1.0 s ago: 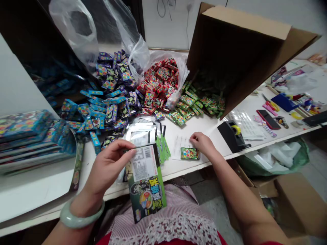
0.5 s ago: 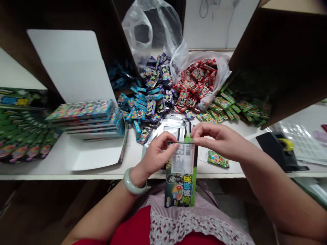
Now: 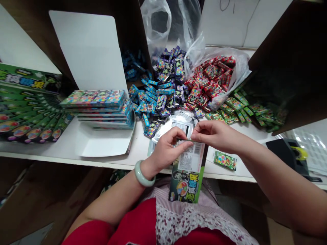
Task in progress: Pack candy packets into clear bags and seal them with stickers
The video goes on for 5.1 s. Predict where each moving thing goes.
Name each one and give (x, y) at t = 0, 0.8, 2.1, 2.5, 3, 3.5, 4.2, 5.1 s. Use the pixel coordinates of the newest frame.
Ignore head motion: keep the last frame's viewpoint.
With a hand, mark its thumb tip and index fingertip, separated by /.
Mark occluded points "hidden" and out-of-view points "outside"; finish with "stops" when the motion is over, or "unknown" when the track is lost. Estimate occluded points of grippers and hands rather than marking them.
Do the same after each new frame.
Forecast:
clear bag with green and black printed card: (188, 170) (168, 137) (183, 132) (181, 140) stops
green candy packet: hidden (219, 118) (216, 126) (206, 143) (205, 140) (205, 134) (205, 141) (204, 139)
left hand: (193, 143)/(187, 141) (151, 119)/(148, 116) (176, 144)/(179, 118) (174, 152)/(178, 126) (174, 155)/(180, 128) (175, 154)/(178, 126) (176, 154)/(180, 126) (177, 154)/(181, 127)
right hand: (190, 138)/(195, 140) (225, 119)/(226, 120) (219, 139)/(218, 118) (214, 151)/(199, 136) (211, 147)/(199, 134) (209, 143)/(203, 130) (212, 149)/(201, 137) (210, 149)/(203, 138)

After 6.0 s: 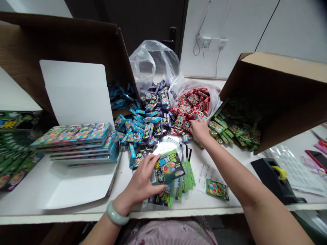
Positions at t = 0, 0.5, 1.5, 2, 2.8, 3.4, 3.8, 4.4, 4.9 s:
clear bag with green and black printed card: (167, 167) (162, 165) (167, 170) (155, 175) (157, 167) (162, 169) (163, 170) (168, 174) (170, 171)
purple candy packet: hidden hidden hidden (148, 131) (186, 154) (193, 154) (191, 154) (194, 172) (183, 164)
left hand: (161, 184)/(160, 155) (160, 180)/(156, 152) (166, 189)/(162, 157) (155, 197)/(145, 161) (157, 183)/(150, 156) (160, 185)/(156, 158) (162, 188)/(158, 158) (165, 193)/(163, 160) (168, 192)/(163, 159)
right hand: (190, 129)/(189, 126) (196, 131)/(195, 127) (182, 167)/(178, 165) (145, 135)/(151, 125) (182, 147)/(182, 141) (199, 165)/(187, 149) (193, 163)/(188, 148) (198, 188)/(181, 163) (182, 183)/(178, 149)

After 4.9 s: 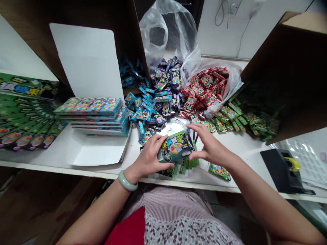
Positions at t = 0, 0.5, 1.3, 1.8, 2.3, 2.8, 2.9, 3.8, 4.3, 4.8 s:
clear bag with green and black printed card: (176, 146) (164, 148) (154, 139) (166, 146) (175, 151) (174, 149) (174, 149) (172, 170) (168, 172) (166, 173)
blue candy packet: hidden hidden (184, 141) (188, 140) (197, 152) (192, 147) (189, 146) (175, 146) (171, 150) (169, 152)
left hand: (172, 164)/(169, 135) (165, 171)/(157, 136) (154, 156)/(146, 131) (165, 162)/(161, 135) (169, 167)/(170, 138) (170, 167)/(170, 138) (170, 166)/(168, 137) (169, 158)/(167, 142) (166, 151)/(165, 150) (162, 152)/(164, 155)
right hand: (187, 157)/(186, 127) (171, 110)/(169, 108) (191, 136)/(179, 136) (188, 146)/(185, 131) (200, 160)/(187, 145) (195, 159)/(184, 142) (192, 162)/(181, 136) (186, 154)/(183, 147) (178, 154)/(179, 154) (176, 156)/(176, 156)

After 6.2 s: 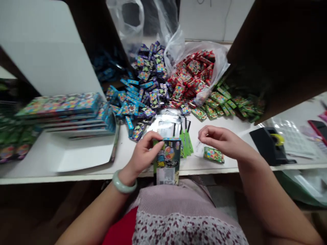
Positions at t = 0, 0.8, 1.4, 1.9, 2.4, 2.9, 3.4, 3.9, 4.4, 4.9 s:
clear bag with green and black printed card: (168, 161) (162, 165) (3, 98) (55, 106) (58, 127) hidden hidden hidden hidden hidden
stack of filled candy bags: (60, 106) (60, 106) (60, 106) (50, 115) (45, 132) (40, 161) (40, 164) (38, 171) (47, 165) (53, 162)
left hand: (162, 143)/(160, 141) (162, 147)/(158, 143) (12, 112)/(23, 95) (17, 102)/(15, 92) (10, 138)/(21, 129) (31, 173)/(26, 162) (33, 154)/outside (23, 153)/(33, 148) (40, 150)/(53, 147) (68, 151)/(69, 142)
right hand: (201, 139)/(202, 143) (161, 142)/(166, 141) (152, 140)/(154, 140) (80, 100)/(102, 100) (76, 131)/(91, 104) (88, 162)/(76, 143) (88, 167)/(74, 144) (89, 173)/(76, 148) (90, 167)/(76, 153) (77, 157)/(74, 144)

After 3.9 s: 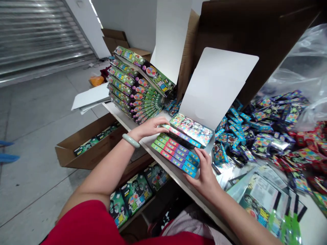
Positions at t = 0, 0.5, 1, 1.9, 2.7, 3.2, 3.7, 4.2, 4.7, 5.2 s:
stack of filled candy bags: (176, 151) (177, 149) (184, 151) (182, 154) (181, 156) (181, 156) (182, 157) (179, 154) (181, 148) (186, 147)
stack of filled candy bags: (192, 129) (192, 129) (192, 129) (182, 130) (181, 131) (183, 131) (186, 131) (187, 127) (191, 129) (197, 128)
left hand: (170, 131)/(171, 129) (173, 132)/(173, 133) (186, 145)/(186, 137) (181, 145)/(179, 143) (180, 146)/(179, 144) (180, 145)/(180, 143) (180, 144)/(180, 143) (173, 133)/(175, 124) (176, 127)/(176, 122) (248, 193)/(249, 182)
right hand: (188, 171)/(196, 148) (191, 168)/(190, 150) (193, 156)/(193, 144) (181, 133)/(192, 128) (177, 130)/(188, 126) (180, 130)/(188, 129) (185, 136)/(186, 122) (188, 137)/(185, 127) (192, 144)/(194, 130) (297, 195)/(288, 183)

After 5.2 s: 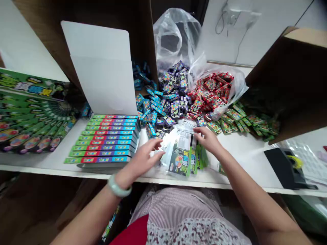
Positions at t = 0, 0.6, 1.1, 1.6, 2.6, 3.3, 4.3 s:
clear bag with green and black printed card: (181, 153) (178, 152) (185, 138) (181, 147) (189, 180) (186, 184) (190, 173)
left hand: (162, 154)/(163, 146) (174, 138)/(175, 137) (170, 142)/(178, 137) (178, 140)/(176, 135) (179, 150)/(179, 148) (182, 158)/(180, 163) (179, 151)/(179, 150)
right hand: (194, 135)/(191, 130) (187, 135)/(186, 134) (194, 137)/(187, 139) (187, 147)/(192, 150) (201, 153)/(198, 147) (195, 158)/(194, 162) (226, 147)/(225, 147)

